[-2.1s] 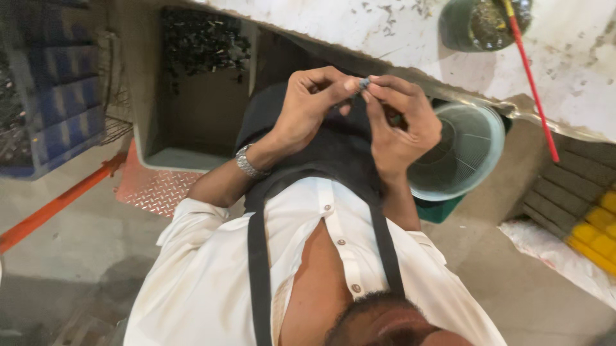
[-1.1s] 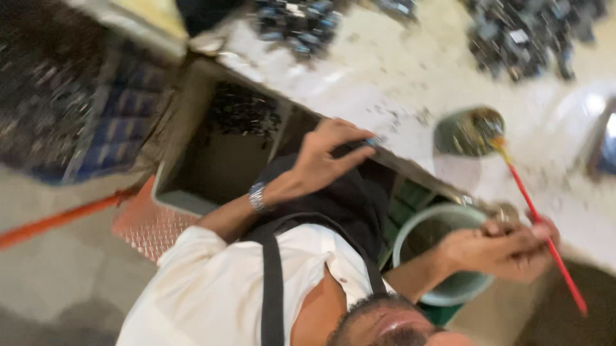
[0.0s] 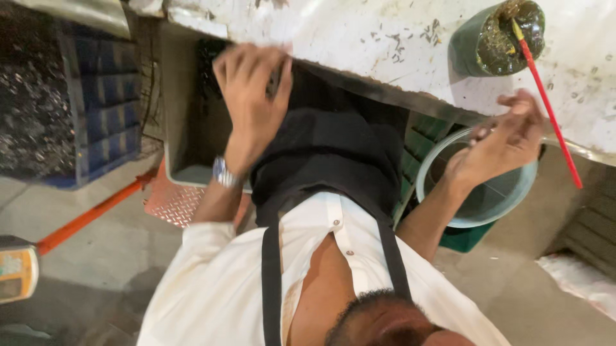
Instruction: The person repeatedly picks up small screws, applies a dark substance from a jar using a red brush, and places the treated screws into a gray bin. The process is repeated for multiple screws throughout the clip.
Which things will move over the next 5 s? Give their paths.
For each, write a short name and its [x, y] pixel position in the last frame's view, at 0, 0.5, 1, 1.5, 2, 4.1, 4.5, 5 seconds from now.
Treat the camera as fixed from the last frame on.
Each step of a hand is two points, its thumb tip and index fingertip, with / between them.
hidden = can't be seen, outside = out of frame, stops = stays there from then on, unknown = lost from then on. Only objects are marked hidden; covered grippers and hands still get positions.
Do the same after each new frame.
small blue and black screw part: hidden hidden [353, 88] [360, 92] [385, 113] hidden hidden hidden
small blue and black screw part: hidden hidden hidden hidden hidden hidden [257, 39] [351, 80]
left hand: [293, 53]/[287, 30] outside [351, 101]/[348, 76] [359, 106]/[354, 83] [375, 127]/[377, 110] unknown
right hand: [520, 101]/[516, 93] [364, 72]/[379, 38] [385, 60]/[391, 55] [391, 89]/[396, 83] [389, 117]/[400, 117] [382, 90]/[389, 73] [366, 72]/[377, 54] [387, 66]/[392, 59]

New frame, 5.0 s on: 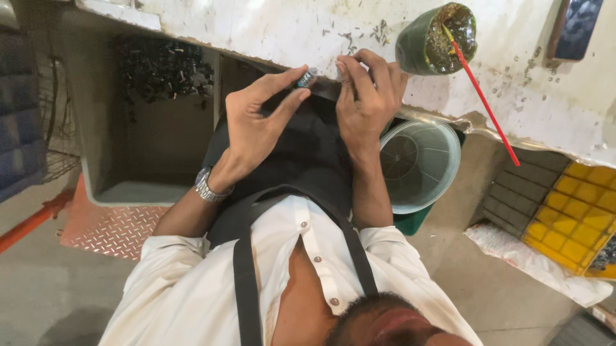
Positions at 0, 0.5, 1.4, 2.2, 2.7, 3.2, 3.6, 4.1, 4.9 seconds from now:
red-handled brush: [481, 96] [481, 96] [499, 125] [414, 124] [477, 98] [480, 101] [480, 101] [480, 101] [497, 122]
small blue and black screw part: [306, 79] [332, 107] [333, 101] [331, 95] hidden hidden hidden hidden hidden
small blue and black screw part: hidden hidden hidden hidden hidden hidden [307, 90] [339, 115] [318, 88]
left hand: [303, 94]/[302, 68] [328, 120]/[326, 96] [329, 112]/[331, 91] [332, 106]/[330, 83] [241, 79]/[242, 50] unknown
right hand: [339, 65]/[344, 58] [341, 107]/[349, 102] [504, 139]/[499, 127] [446, 137]/[435, 128] [470, 107]/[466, 97] [332, 91]/[344, 69] [343, 112]/[348, 104] [347, 116]/[356, 112] [494, 132]/[494, 122]

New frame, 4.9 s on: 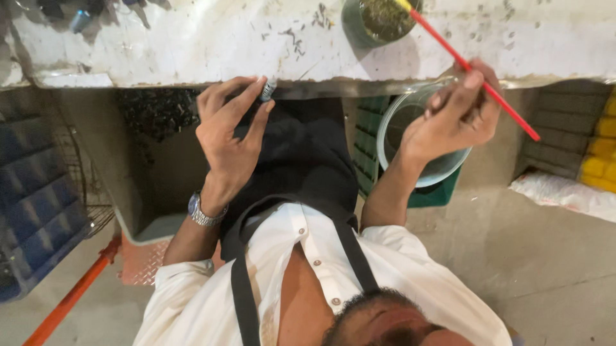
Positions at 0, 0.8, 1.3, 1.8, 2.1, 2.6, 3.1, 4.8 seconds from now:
red-handled brush: [468, 67] [378, 93] [431, 44] [434, 48] [434, 48] [434, 48] [434, 48] [405, 89]
small blue and black screw part: [269, 89] [278, 81] hidden hidden hidden hidden hidden hidden
small blue and black screw part: hidden hidden hidden hidden [247, 87] [274, 90] [295, 105] [287, 85]
left hand: [268, 102]/[260, 76] [280, 95]/[267, 73] [180, 108]/[178, 88] [161, 34]/[146, 28] [246, 95]/[233, 74] [275, 105]/[262, 82] [293, 119]/[285, 96] [288, 98]/[279, 78]
right hand: [475, 78]/[473, 66] [415, 93]/[408, 87] [447, 49]/[442, 43] [294, 93]/[299, 59] [290, 86]/[295, 52] [298, 97]/[302, 86] [305, 104]/[314, 97] [429, 104]/[422, 97]

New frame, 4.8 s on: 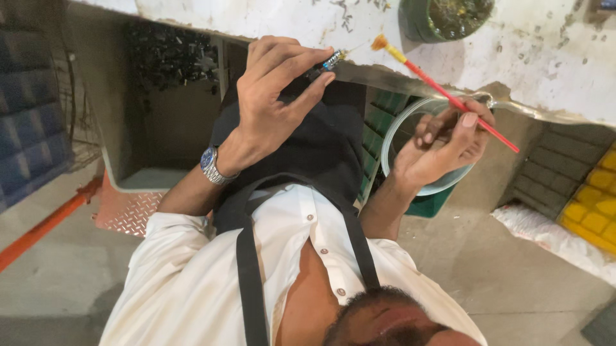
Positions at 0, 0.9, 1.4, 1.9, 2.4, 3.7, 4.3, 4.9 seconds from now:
red-handled brush: [447, 95] [483, 76] [483, 76] [483, 76] [483, 76] [434, 93] [491, 76] [490, 72]
small blue and black screw part: hidden hidden [255, 29] [298, 57] [331, 86] [328, 52] [312, 56] hidden
right hand: [464, 116]/[458, 107] [325, 63]/[344, 29] [342, 39]/[350, 33] [351, 43]/[358, 38] [341, 96]/[349, 87] [455, 105]/[451, 99] [507, 97]/[499, 89] [324, 60]/[337, 27]

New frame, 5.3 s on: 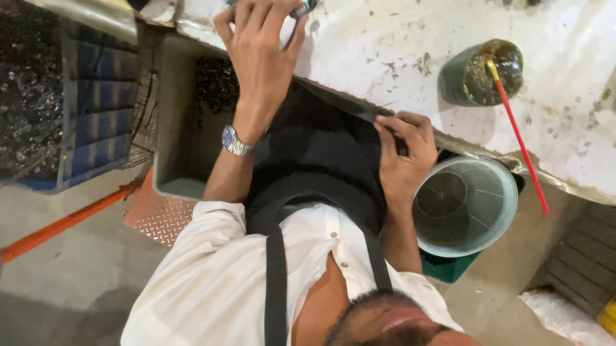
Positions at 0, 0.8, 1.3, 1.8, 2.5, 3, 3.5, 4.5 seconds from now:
red-handled brush: [518, 137] [518, 137] [518, 137] [520, 159] [446, 151] [524, 142] [524, 135] [524, 135]
small blue and black screw part: [302, 8] [368, 139] [370, 146] [372, 116] [365, 118] hidden hidden hidden
left hand: [309, 20]/[298, 5] [370, 146]/[368, 129] [373, 152]/[373, 132] [374, 128]/[375, 107] [366, 129]/[365, 106] [302, 91]/[310, 78] [304, 34]/[311, 24] [366, 127]/[370, 104]
right hand: [377, 123]/[383, 116] [373, 142]/[385, 141] [391, 145]/[405, 144] [530, 186]/[528, 172] [470, 165]/[473, 158] [507, 144]/[507, 137] [374, 125]/[393, 100] [404, 109]/[407, 103]

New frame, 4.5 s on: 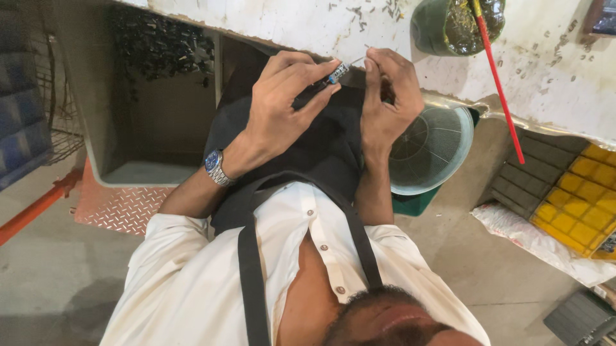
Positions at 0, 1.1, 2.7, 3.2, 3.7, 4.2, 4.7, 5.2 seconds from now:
red-handled brush: [498, 79] [498, 79] [498, 79] [498, 79] [498, 79] [498, 79] [498, 79] [527, 101]
small blue and black screw part: [336, 74] [353, 97] hidden hidden hidden hidden hidden hidden
small blue and black screw part: hidden hidden hidden hidden outside [356, 107] [360, 129] [350, 103]
left hand: [332, 87]/[335, 61] [342, 106]/[349, 85] unknown
right hand: [371, 60]/[375, 53] [373, 93]/[389, 88] [387, 77]/[398, 64] [354, 74]/[364, 59] [351, 109]/[355, 99] [365, 108]/[375, 105] [366, 128]/[381, 127] [531, 113]/[537, 96]

